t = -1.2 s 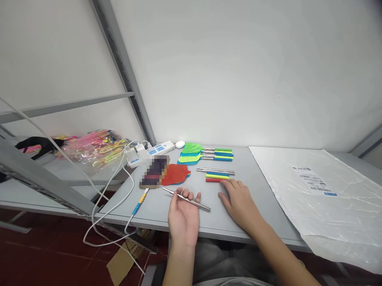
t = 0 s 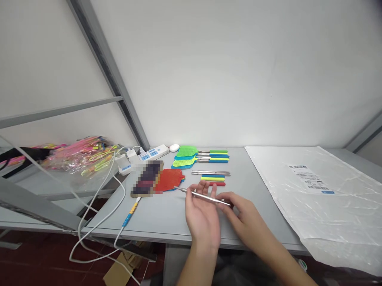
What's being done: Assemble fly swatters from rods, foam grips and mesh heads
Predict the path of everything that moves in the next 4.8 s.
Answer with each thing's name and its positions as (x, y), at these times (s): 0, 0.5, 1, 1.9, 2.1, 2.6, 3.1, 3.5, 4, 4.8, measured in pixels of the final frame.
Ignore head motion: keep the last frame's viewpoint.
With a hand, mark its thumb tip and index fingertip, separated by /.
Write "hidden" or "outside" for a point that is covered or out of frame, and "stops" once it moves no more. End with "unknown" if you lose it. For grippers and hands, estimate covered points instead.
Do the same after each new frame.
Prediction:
steel telescopic rod: (204, 197) (214, 195) (213, 165) (210, 170) stops
left hand: (189, 190)/(196, 188) (190, 186)/(205, 183) (216, 191)/(220, 177) (222, 198)/(223, 188) (223, 197)/(224, 186) (222, 199)/(223, 186) (222, 199)/(224, 186) (222, 199)/(224, 186) (228, 203)/(221, 193) (227, 200)/(224, 194)
right hand: (222, 204)/(215, 201) (240, 197)/(229, 195) (227, 166)/(226, 170) (224, 166)/(221, 169) (224, 166)/(221, 170) (225, 166)/(221, 170) (225, 167)/(222, 170) (225, 164)/(222, 167) (220, 162)/(220, 161) (210, 154)/(212, 155)

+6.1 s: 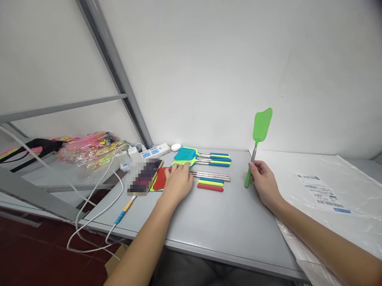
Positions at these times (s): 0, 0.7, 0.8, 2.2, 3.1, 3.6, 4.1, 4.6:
green mesh swatter head: (262, 126) (312, 158) (312, 157) (314, 155) (293, 132) (218, 169) (225, 177) (229, 190)
steel telescopic rod: (254, 154) (263, 165) (263, 165) (264, 167) (268, 163) (249, 177) (254, 181) (255, 191)
green foam grip: (248, 177) (239, 169) (239, 169) (240, 174) (253, 187) hidden hidden hidden
left hand: (189, 172)/(192, 165) (190, 175)/(192, 166) (190, 175)/(193, 167) (177, 181)/(186, 172) (213, 141)/(213, 144) (206, 148)/(225, 161) (213, 177)/(216, 156) (215, 181)/(217, 173)
right hand: (250, 162)/(249, 166) (248, 164)/(249, 167) (248, 164)/(249, 167) (248, 167)/(249, 171) (258, 162)/(252, 172) (253, 179)/(252, 186) (250, 183)/(243, 182) (253, 192)/(243, 189)

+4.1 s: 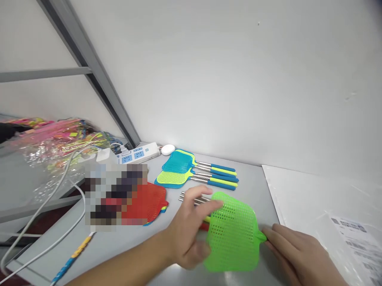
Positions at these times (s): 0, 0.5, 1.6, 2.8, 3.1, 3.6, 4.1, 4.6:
green mesh swatter head: (233, 234) (238, 253) (230, 226) (236, 226) (236, 216) (233, 221) (198, 249) (146, 240)
steel telescopic rod: (278, 241) (275, 256) (283, 242) (296, 243) (296, 241) (293, 242) (299, 276) (169, 285)
green foam grip: hidden hidden (329, 261) (352, 265) (351, 266) (354, 268) outside hidden
left hand: (214, 267)/(224, 210) (216, 248)/(220, 231) (211, 222)/(232, 222) (214, 228)/(230, 219) (217, 227)/(228, 206) (229, 237)/(226, 211) (169, 258)/(171, 248) (99, 258)/(106, 250)
right hand: (272, 248)/(259, 241) (272, 258)/(257, 250) (273, 241)/(265, 236) (282, 241)/(274, 234) (282, 239)/(275, 234) (280, 235)/(275, 233) (272, 266)/(266, 254) (166, 263)/(148, 261)

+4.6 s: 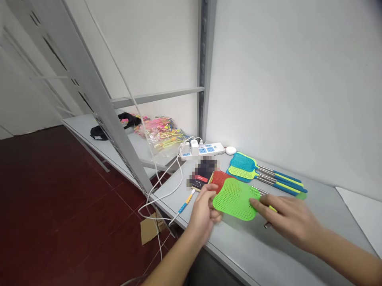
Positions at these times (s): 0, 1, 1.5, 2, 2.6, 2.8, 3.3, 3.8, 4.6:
green mesh swatter head: (236, 199) (222, 182) stops
steel telescopic rod: (275, 222) hidden hidden outside (359, 229) (360, 230) (375, 239) (311, 208) (305, 208)
green foam grip: hidden hidden outside (374, 240) (313, 209) (315, 211) (337, 229) (349, 227) (343, 226)
left hand: (221, 194)/(220, 193) (262, 206)/(266, 205) outside/(378, 231) (370, 244)/(371, 236) (317, 196)/(308, 209) (319, 197)/(310, 211) (352, 239)/(336, 227) (345, 223)/(343, 215) (339, 221)/(329, 217)
right hand: (267, 211)/(253, 206) (297, 195)/(281, 192) unknown

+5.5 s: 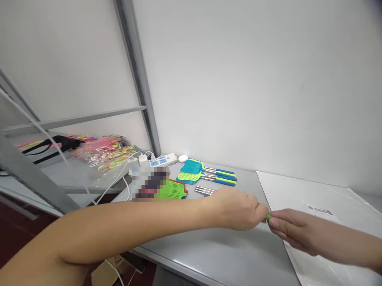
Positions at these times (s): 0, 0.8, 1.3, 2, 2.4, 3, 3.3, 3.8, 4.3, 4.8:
steel telescopic rod: hidden (255, 238) (271, 179) (266, 178) (263, 179) (261, 182) (257, 185) (253, 190) (255, 190) (260, 188)
green foam grip: (268, 217) (229, 246) (240, 211) (223, 204) (221, 202) (221, 202) (221, 202) (224, 210) stops
left hand: (256, 213)/(250, 212) (236, 243)/(213, 252) (239, 217)/(240, 217) (218, 214)/(218, 213) (216, 209)/(214, 209) (217, 209)/(216, 205) (218, 210)/(218, 204) (223, 214)/(227, 191) (225, 215)/(227, 193) (228, 229)/(232, 205)

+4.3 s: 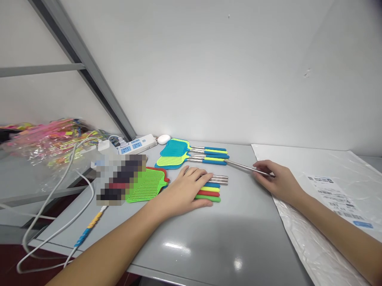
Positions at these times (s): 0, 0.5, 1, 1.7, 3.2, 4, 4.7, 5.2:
steel telescopic rod: (249, 169) (257, 169) (217, 179) (213, 186) (204, 176) (204, 177) (204, 177) hidden
left hand: (214, 206)/(216, 178) (218, 223)/(222, 192) (221, 232)/(222, 201) (230, 230)/(227, 190) (222, 210)/(215, 176) (221, 208)/(215, 175) (220, 218)/(217, 177) (204, 187)/(203, 188)
right hand: (256, 174)/(255, 168) (261, 169)/(262, 168) (207, 175)/(210, 180) (235, 197)/(225, 187) (223, 218)/(224, 178) (226, 209)/(226, 180) (212, 169)/(209, 168) (196, 152)/(197, 154)

